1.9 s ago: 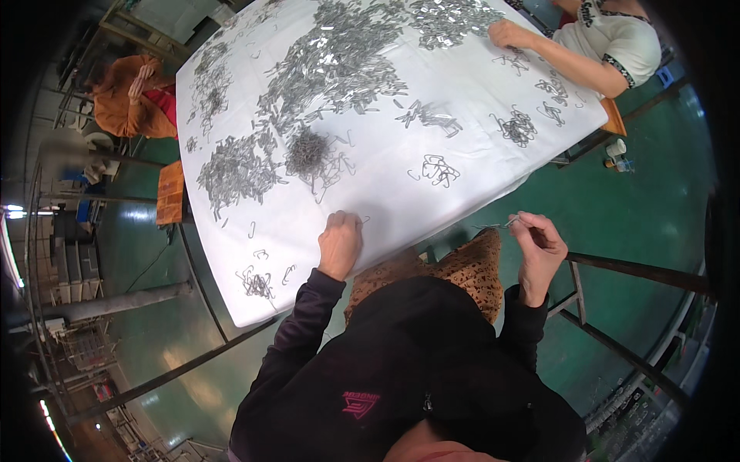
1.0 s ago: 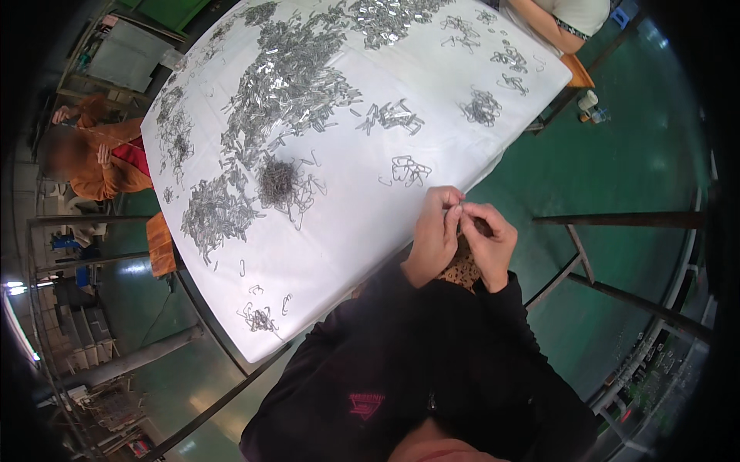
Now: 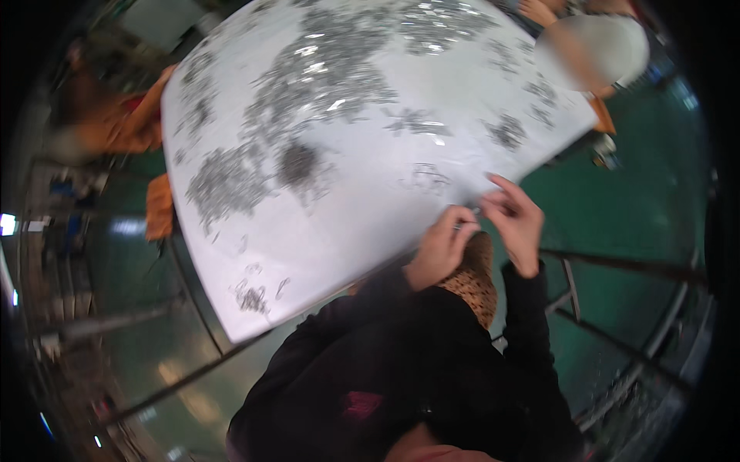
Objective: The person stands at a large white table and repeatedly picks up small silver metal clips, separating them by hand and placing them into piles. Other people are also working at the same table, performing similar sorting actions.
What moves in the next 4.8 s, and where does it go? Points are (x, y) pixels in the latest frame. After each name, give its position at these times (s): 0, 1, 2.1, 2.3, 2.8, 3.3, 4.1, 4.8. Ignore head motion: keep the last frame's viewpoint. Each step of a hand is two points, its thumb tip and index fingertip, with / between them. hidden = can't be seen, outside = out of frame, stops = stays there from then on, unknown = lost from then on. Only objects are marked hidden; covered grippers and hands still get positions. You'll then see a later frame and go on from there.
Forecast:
chain of metal hooks and clips: (474, 216) (489, 232) (486, 230) (483, 242) (483, 239) (504, 215) (481, 230) (481, 239)
flat silver clip: hidden hidden hidden hidden (436, 139) (511, 208) hidden hidden
left hand: (471, 225)/(469, 219) (314, 208)/(313, 206) (475, 232)/(478, 228) (478, 244)/(478, 239) (478, 248)/(479, 242) (496, 224)/(492, 216) (331, 194)/(329, 194) (426, 190)/(431, 193)
right hand: (486, 205)/(490, 177) (505, 232)/(511, 221) (510, 206)/(507, 193) (458, 132)/(447, 121) (454, 143)/(449, 135) (514, 213)/(516, 200) (503, 226)/(508, 215) (495, 240)/(500, 229)

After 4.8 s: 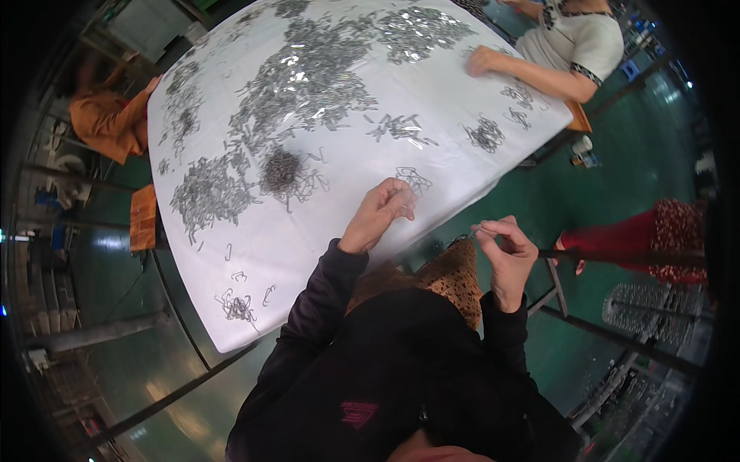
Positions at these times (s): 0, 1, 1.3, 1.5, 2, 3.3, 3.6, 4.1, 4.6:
chain of metal hooks and clips: (465, 236) (455, 239) (450, 240) (457, 237) (456, 237) (471, 234) (471, 242) (471, 239) (484, 212)
thin wire hook: (413, 206) (381, 189) (354, 223) stops
left hand: (408, 191)/(413, 194) (379, 197)/(382, 196) (346, 217)/(341, 216) (316, 180)/(307, 182) (302, 171)/(302, 170) (462, 231)/(465, 228) (466, 244)/(468, 241) (467, 240)/(467, 233) (480, 219)/(478, 211)
right hand: (479, 235)/(482, 224) (475, 240)/(480, 228) (474, 238)/(479, 228) (477, 237)/(483, 227) (476, 234)/(478, 226) (493, 181)/(490, 170) (436, 141)/(431, 139) (462, 174)/(460, 168) (496, 210)/(502, 196)

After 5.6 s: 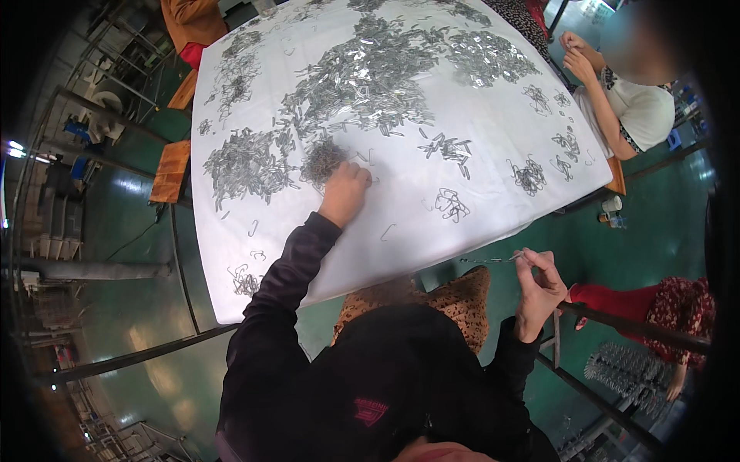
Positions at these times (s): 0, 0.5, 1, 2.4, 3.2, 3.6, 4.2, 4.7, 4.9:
chain of metal hooks and clips: (497, 260) (498, 264) (501, 259) (508, 246) (499, 254) (510, 257) (532, 248) (519, 254) (513, 266)
thin wire hook: hidden hidden hidden hidden hidden (394, 152) (534, 242) hidden hidden
left hand: (368, 182)/(365, 180) (494, 256)/(495, 250) (500, 255)/(502, 249) (498, 251)/(500, 245) (373, 150)/(364, 151) (386, 152)/(385, 153) (527, 249)/(534, 242) (511, 250)/(512, 245) (504, 264)/(505, 261)
right hand: (517, 260)/(524, 251) (504, 270)/(509, 260) (503, 264)/(508, 257) (519, 246)/(521, 234) (533, 256)/(542, 246) (549, 252)/(559, 242) (533, 255)/(538, 244) (538, 217)/(538, 203) (464, 183)/(457, 175)

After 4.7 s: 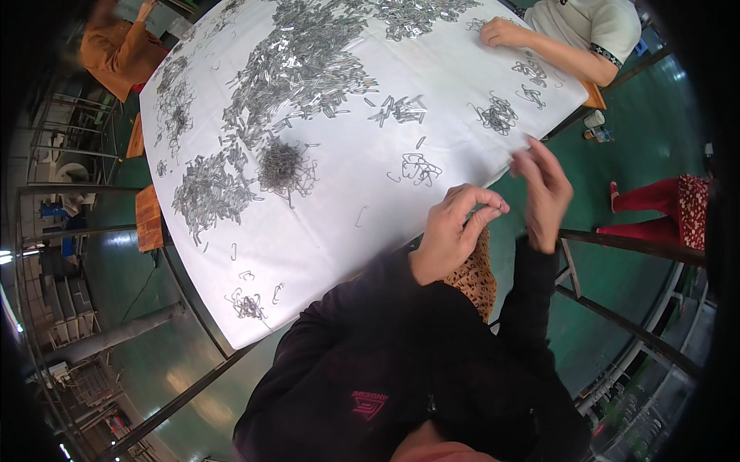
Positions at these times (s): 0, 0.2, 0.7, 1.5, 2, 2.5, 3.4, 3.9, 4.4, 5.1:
chain of metal hooks and clips: (502, 210) (498, 224) (490, 220) (511, 200) (504, 205) (474, 213) (475, 227) (497, 206) (491, 225) hidden
thin wire hook: hidden hidden hidden hidden hidden hidden (490, 170) (506, 185) hidden hidden
flat silver clip: (420, 142) (419, 142) (472, 148) (515, 194) (512, 199) hidden hidden hidden hidden hidden
left hand: (492, 207)/(492, 202) (488, 224)/(489, 220) (482, 222)/(483, 217) (504, 209)/(502, 201) (493, 212)/(489, 205) (309, 147)/(303, 146) (485, 187)/(488, 181) (502, 191)/(504, 187) (484, 226)/(486, 222) (462, 209)/(463, 206)
right hand: (515, 161)/(511, 145) (428, 142)/(417, 135) (481, 162)/(475, 150) (521, 200)/(529, 187) (520, 206)/(528, 192) (511, 210)/(518, 198) (505, 209)/(511, 190) (506, 203)/(507, 187) (431, 120)/(419, 112) (467, 160)/(461, 147)

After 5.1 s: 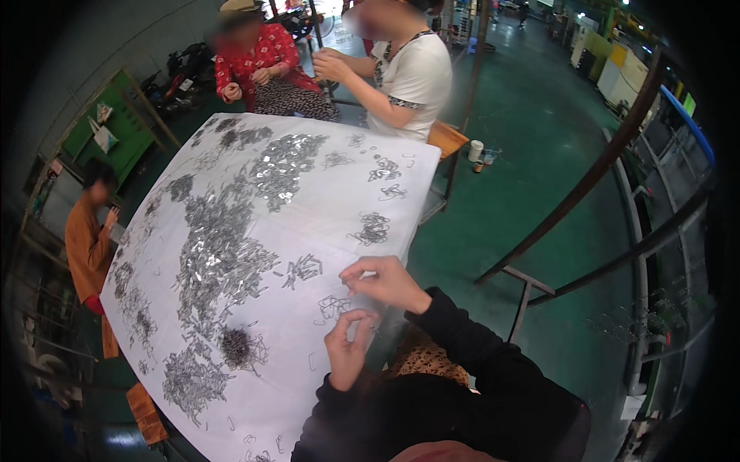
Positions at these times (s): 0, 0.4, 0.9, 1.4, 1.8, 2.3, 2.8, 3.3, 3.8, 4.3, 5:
chain of metal hooks and clips: hidden hidden (367, 325) (368, 330) (369, 330) (384, 311) (399, 278) (446, 275) (562, 303) (670, 315) hidden
thin wire hook: hidden hidden hidden hidden hidden hidden (389, 253) (432, 232) hidden hidden hidden
left hand: (368, 320)/(367, 318) (368, 312)/(368, 307) (260, 318)/(260, 314) (267, 339)/(262, 342) (264, 346)/(261, 348) (235, 332)/(237, 333) (388, 269)/(391, 263) (428, 243)/(425, 239) (592, 235)/(594, 223) (608, 308)/(619, 296) (392, 295)/(395, 292)
right hand: (352, 285)/(343, 279) (383, 299)/(378, 297) (388, 303)/(384, 292) (390, 310)/(384, 301) (385, 312)/(381, 302) (400, 291)/(396, 283) (408, 271)/(404, 258) (444, 255)/(443, 239) (578, 248)/(589, 228) (695, 323)/(700, 314) unknown

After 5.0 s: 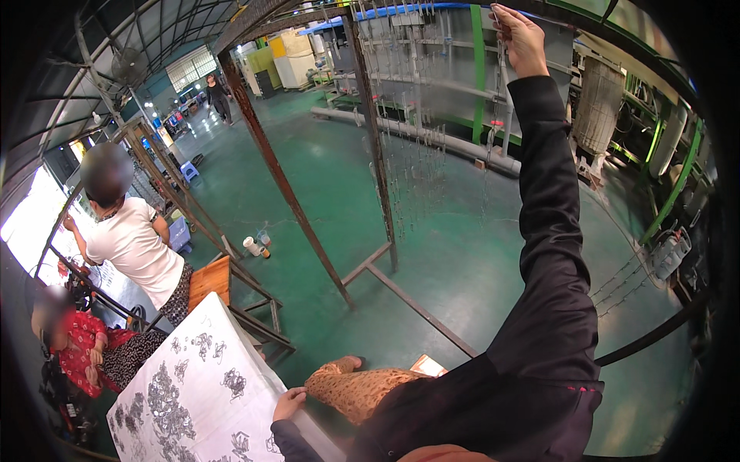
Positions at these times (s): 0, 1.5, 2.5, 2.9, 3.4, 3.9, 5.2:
thin wire hook: hidden hidden hidden outside (257, 455) (257, 449) hidden
flat silver clip: hidden hidden hidden (245, 422) (257, 443) (259, 446) hidden
left hand: (304, 394)/(305, 389) outside outside outside (260, 456)/(259, 456) (258, 451)/(258, 448) (268, 456)/(268, 455)
right hand: (499, 7)/(494, 6) (229, 365)/(214, 360) (242, 426)/(239, 424) (249, 419)/(248, 420) (258, 440)/(257, 442) (262, 440)/(254, 441) (236, 424)/(236, 424)

